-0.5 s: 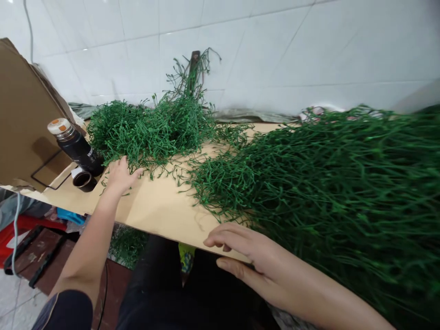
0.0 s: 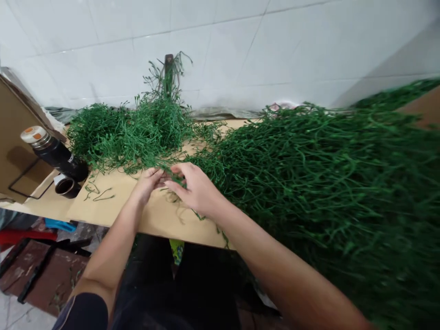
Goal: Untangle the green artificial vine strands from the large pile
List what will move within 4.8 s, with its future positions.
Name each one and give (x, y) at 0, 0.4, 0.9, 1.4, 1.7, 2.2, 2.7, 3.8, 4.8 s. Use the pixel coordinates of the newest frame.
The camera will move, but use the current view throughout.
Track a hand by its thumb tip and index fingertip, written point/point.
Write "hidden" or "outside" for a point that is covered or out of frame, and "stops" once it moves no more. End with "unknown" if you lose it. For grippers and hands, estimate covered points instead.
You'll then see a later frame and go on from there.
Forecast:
left hand: (167, 170)/(162, 175) (167, 167)/(167, 166) (172, 161)/(176, 165) (169, 155)/(177, 165) (171, 155)/(174, 160) (173, 154)/(176, 157) (185, 157)/(189, 159) (174, 157)/(176, 157) (176, 150)/(187, 151)
right hand: (169, 184)/(170, 176) (174, 175)/(175, 171) (176, 173)/(177, 177) (182, 176)/(186, 186) (186, 178)/(187, 190) (235, 174)/(224, 179) (192, 167)/(191, 172) (183, 180)/(182, 190) (193, 162)/(195, 170)

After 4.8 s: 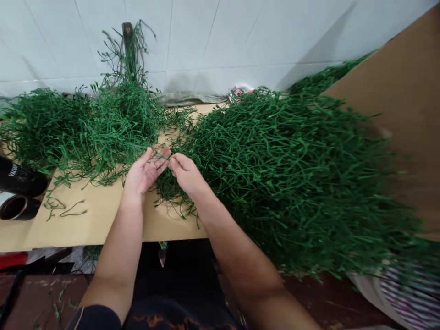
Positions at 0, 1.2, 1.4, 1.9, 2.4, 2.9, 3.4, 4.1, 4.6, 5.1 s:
left hand: (149, 148)/(161, 147) (143, 147)/(156, 146) (148, 147)/(161, 143) (139, 145)/(156, 145) (138, 148)/(155, 144) (146, 147)/(165, 143) (147, 147)/(168, 142) (147, 150)/(161, 146) (125, 152)/(138, 145) (152, 146)/(172, 150)
right hand: (169, 160)/(172, 168) (171, 169)/(178, 158) (151, 172)/(152, 171) (167, 171)/(173, 184) (233, 169)/(228, 166) (154, 170)/(152, 167) (156, 172)/(155, 159) (163, 186)/(177, 196) (175, 230)/(194, 239) (209, 177)/(215, 191)

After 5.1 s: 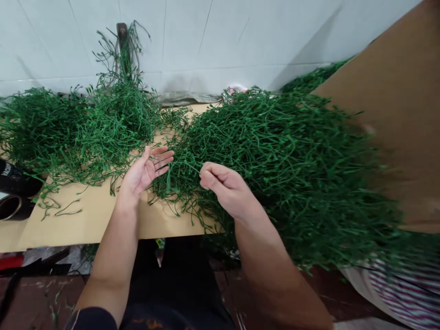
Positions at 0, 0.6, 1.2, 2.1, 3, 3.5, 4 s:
left hand: (146, 145)/(166, 149) (132, 144)/(167, 144) (137, 139)/(167, 145) (186, 164)/(174, 174) (181, 161)/(180, 171) (207, 157)/(205, 157) (207, 168)/(197, 180)
right hand: (201, 173)/(208, 188) (192, 152)/(197, 167) (172, 159)/(176, 169) (182, 162)/(181, 165) (281, 82)/(277, 102) (203, 128)/(203, 125) (207, 123)/(207, 124)

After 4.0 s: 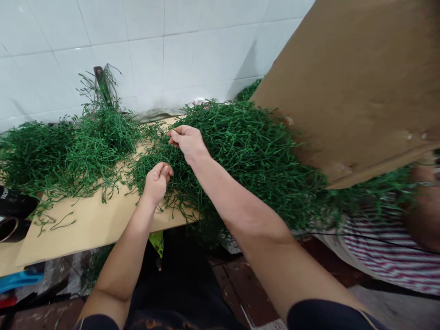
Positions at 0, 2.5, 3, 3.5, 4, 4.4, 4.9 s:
tangled clump of green vines: (100, 148) (100, 148) (98, 144) (106, 138) (105, 135) (99, 141) (101, 144)
small bunch of green vine strands: hidden hidden (108, 161) (121, 157) (119, 173) (134, 182) (167, 162)
left hand: (173, 165)/(170, 177) (158, 195)/(159, 193) (94, 150)/(110, 152) (102, 138)/(114, 138) (91, 140)/(99, 142) (77, 145)/(88, 145) (123, 165)/(133, 171)
right hand: (172, 133)/(171, 133) (99, 178)/(106, 170) (106, 157)/(111, 164) (124, 162)/(129, 168) (128, 174)/(137, 181) (146, 184)/(156, 193) (157, 137)/(161, 152)

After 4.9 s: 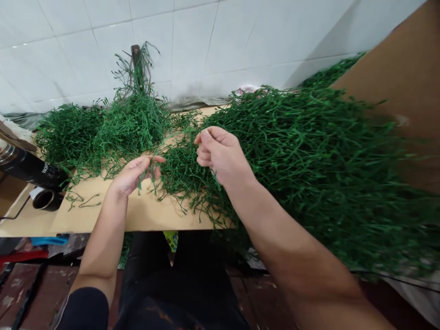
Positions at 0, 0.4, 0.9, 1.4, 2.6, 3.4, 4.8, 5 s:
small bunch of green vine strands: (205, 156) (177, 160) (209, 146) (267, 101) (260, 100) hidden hidden hidden
left hand: (152, 154)/(162, 162) (180, 162)/(178, 162) (195, 162)/(193, 180) (197, 174)/(191, 188) (238, 186)/(221, 202) (224, 140)/(217, 148) (196, 170)/(201, 168) (175, 175)/(181, 175)
right hand: (198, 125)/(198, 143) (175, 148)/(177, 161) (206, 108)/(202, 127) (268, 62)/(259, 85) (256, 67)/(247, 91) (211, 88)/(204, 111) unknown

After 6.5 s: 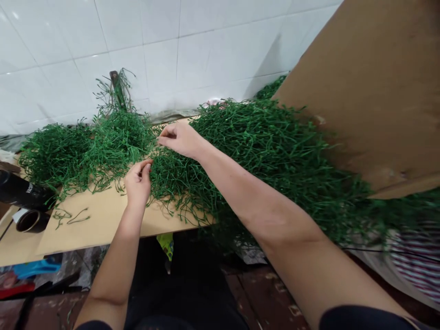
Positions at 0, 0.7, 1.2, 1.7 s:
left hand: (148, 165)/(152, 162) (148, 177)/(149, 170) (150, 163)/(147, 166) (156, 171)/(157, 179)
right hand: (158, 141)/(160, 145) (146, 157)/(151, 163) (154, 159)/(157, 165) (145, 158)/(153, 165)

